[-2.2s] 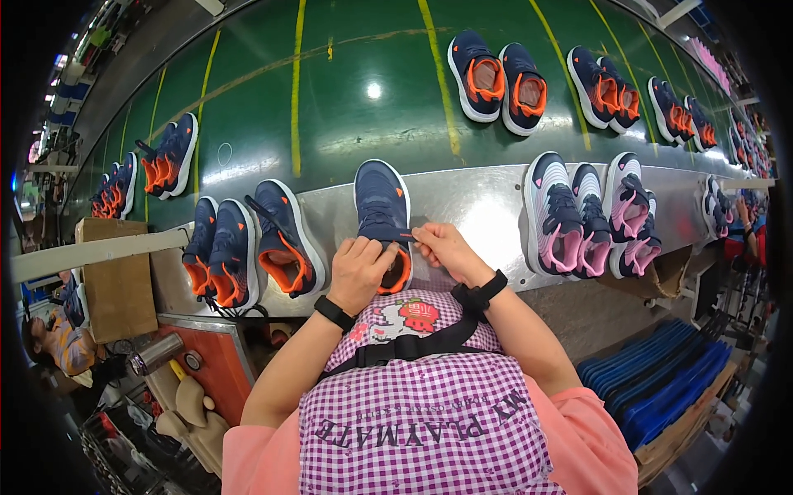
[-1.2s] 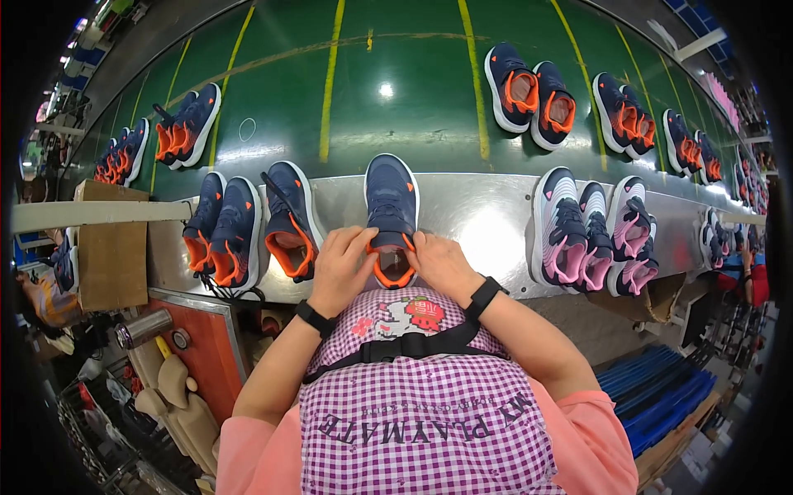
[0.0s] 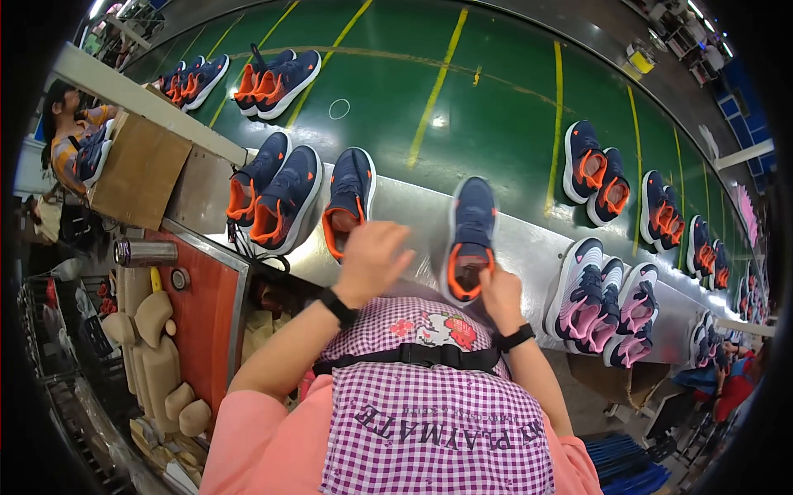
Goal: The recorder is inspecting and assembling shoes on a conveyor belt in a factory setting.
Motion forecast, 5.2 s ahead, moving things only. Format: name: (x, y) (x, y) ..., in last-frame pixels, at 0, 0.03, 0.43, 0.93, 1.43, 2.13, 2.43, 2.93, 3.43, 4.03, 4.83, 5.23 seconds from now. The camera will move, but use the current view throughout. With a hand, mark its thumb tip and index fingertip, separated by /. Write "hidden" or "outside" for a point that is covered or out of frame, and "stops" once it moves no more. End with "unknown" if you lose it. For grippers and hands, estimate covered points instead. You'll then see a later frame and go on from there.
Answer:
navy and orange sneaker: (471, 238) (482, 237) (523, 237) (520, 239) (520, 239) (520, 239) (520, 239) (520, 239) (520, 239) (520, 239) (520, 239) (525, 230)
navy and orange sneaker: (349, 198) (349, 198) (404, 216) (430, 214) (422, 218) (432, 223) (432, 229) (438, 234) (441, 233) (440, 230) (480, 230) (478, 233)
left hand: (412, 259)/(409, 234) (397, 258)/(392, 233) (414, 280)/(413, 264) (433, 242)/(444, 225) (418, 255)/(431, 238) (433, 197)/(428, 197) (417, 215)/(420, 215) (426, 232)/(428, 234) (431, 244)/(424, 247) (426, 240)/(413, 244) (395, 218)/(397, 226) (387, 234)/(384, 220)
right hand: (486, 268)/(490, 277) (495, 268)/(499, 277) (507, 257)/(512, 251) (400, 282)/(405, 266) (405, 283)/(408, 274) (398, 273)/(415, 265) (414, 275)/(424, 274) (426, 278)/(433, 283) (426, 277)/(429, 280) (420, 270)/(432, 276) (461, 275)/(471, 252) (464, 290)/(484, 262)

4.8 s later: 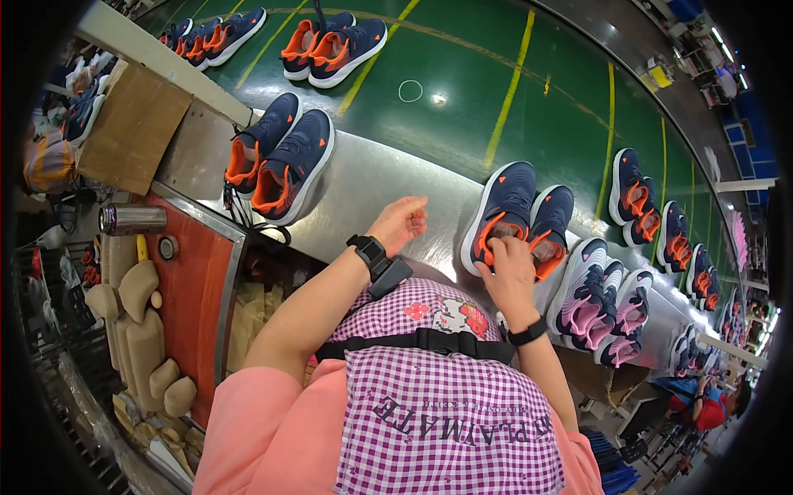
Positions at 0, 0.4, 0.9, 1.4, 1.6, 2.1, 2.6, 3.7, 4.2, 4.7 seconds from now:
navy and orange sneaker: (548, 229) (545, 224) (602, 156) (615, 178) stops
navy and orange sneaker: (501, 217) (496, 217) (570, 148) (589, 161) stops
navy and orange sneaker: (347, 52) (347, 52) (347, 52) (347, 52) (366, 33) (419, 84) (459, 199) (442, 204) stops
navy and orange sneaker: (311, 45) (311, 45) (311, 45) (311, 45) (333, 19) (370, 68) (411, 176) (387, 191) stops
left hand: (420, 196)/(420, 205) (406, 211)/(404, 196) (402, 227)/(407, 202) (377, 130)/(379, 113) (331, 98)/(335, 75) (393, 150)/(387, 127) (401, 265)/(399, 242) (505, 299)/(499, 264) (491, 276)/(494, 258) (480, 290)/(492, 281)
right hand: (483, 264)/(498, 243) (482, 278)/(504, 252) (568, 184)/(579, 165) (478, 255)/(492, 232) (475, 261)/(493, 238) (472, 257)/(489, 234) (483, 218)/(476, 213) (492, 193)/(494, 188) (484, 193)/(489, 185) (440, 226)/(455, 203)

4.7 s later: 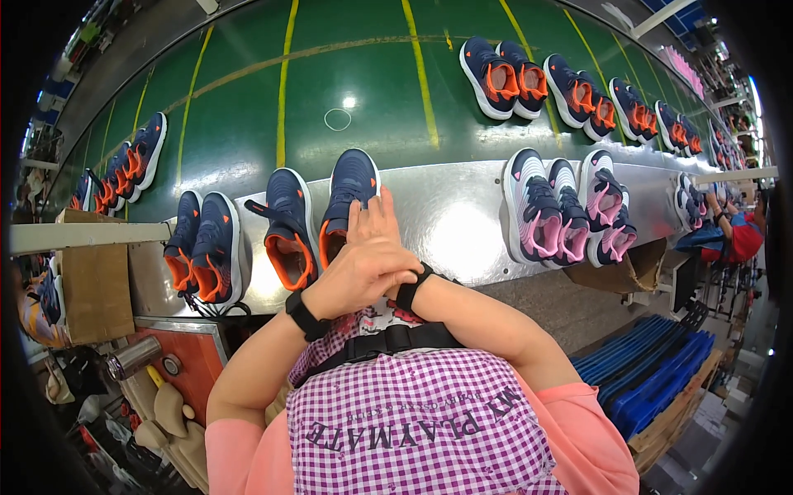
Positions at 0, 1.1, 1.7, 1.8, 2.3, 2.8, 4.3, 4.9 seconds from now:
left hand: (408, 280)/(417, 265) (417, 265)/(422, 253) (431, 279)/(439, 268) (431, 286)/(440, 274) (410, 270)/(391, 250) (433, 270)/(418, 243) (428, 286)/(436, 277) (436, 256)/(440, 255)
right hand: (359, 232)/(361, 202) (356, 254)/(350, 217) (351, 282)/(349, 241) (356, 279)/(356, 237) (382, 196)/(389, 163) (401, 168)/(417, 149) (352, 262)/(356, 217) (356, 264)/(360, 222)

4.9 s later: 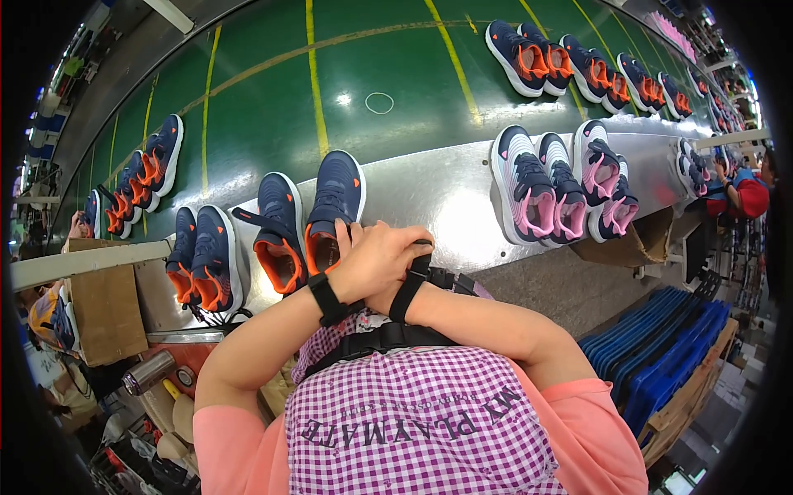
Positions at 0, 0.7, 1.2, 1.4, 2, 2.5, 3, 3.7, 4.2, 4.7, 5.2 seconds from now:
left hand: (418, 248)/(423, 246) (403, 288)/(418, 273) (401, 275)/(410, 258) (398, 286)/(404, 271) (402, 305)/(411, 292) (394, 258)/(399, 239) (420, 247)/(412, 209) (403, 250)/(410, 218) (330, 163)/(323, 144) (320, 152)/(308, 134) (333, 167)/(343, 152)
right hand: (342, 263)/(340, 221) (345, 256)/(348, 216) (347, 262)/(344, 223) (345, 266)/(338, 227) (345, 258)/(342, 224) (349, 242)/(338, 211) (380, 174)/(392, 150) (379, 177)/(381, 163) (331, 244)/(337, 226) (323, 281)/(329, 252) (337, 271)/(340, 248)

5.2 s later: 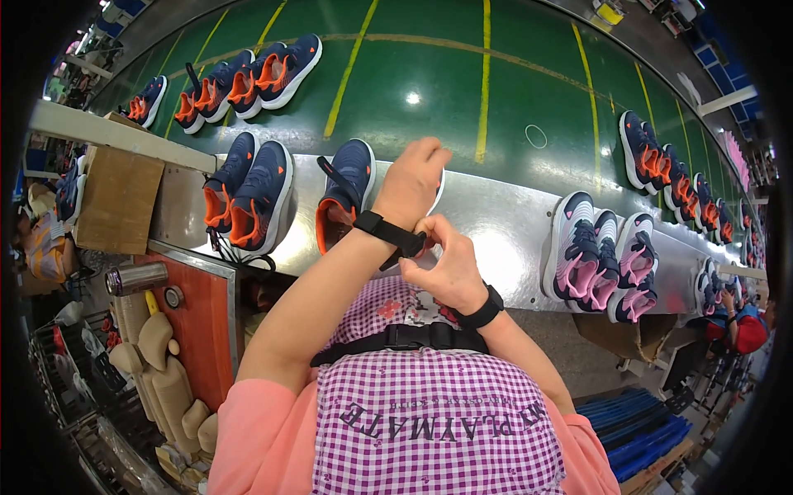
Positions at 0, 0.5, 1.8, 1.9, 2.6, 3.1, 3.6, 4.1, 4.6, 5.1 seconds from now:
left hand: (431, 163)/(446, 154) (422, 167)/(435, 162) (418, 247)/(407, 246) (415, 244)/(407, 245) (413, 241)/(408, 244) (416, 241)/(406, 241) (432, 241)/(416, 241) (332, 210)/(336, 190) (348, 216)/(359, 200) (356, 228)/(360, 210)
right hand: (403, 260)/(416, 241) (398, 259)/(414, 239) (427, 174)/(428, 195) (427, 180)/(428, 200) (424, 213)/(422, 234) (425, 216)/(423, 242) (436, 218)/(438, 234) (433, 224)/(436, 217) (361, 274)/(361, 247) (425, 249)/(413, 234)

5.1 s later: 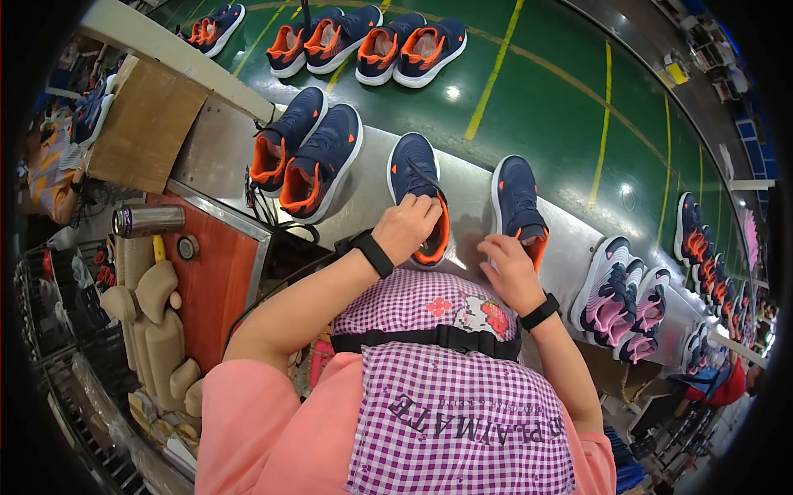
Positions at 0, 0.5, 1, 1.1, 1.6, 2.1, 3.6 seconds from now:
navy and orange sneaker: (418, 196) (419, 194) (430, 197) (431, 198) (435, 197) (432, 198) (425, 199)
left hand: (425, 222)/(435, 204) (410, 217)/(418, 193) (419, 186)/(422, 183) (424, 198)/(425, 193) (425, 211)/(424, 207) (425, 217)/(413, 216) (489, 297)/(489, 283)
right hand: (490, 260)/(484, 242) (415, 248)/(418, 236) (417, 248)/(432, 242) (422, 250)/(436, 248) (426, 250)/(438, 253) (424, 249)/(435, 252) (427, 259)/(426, 244)

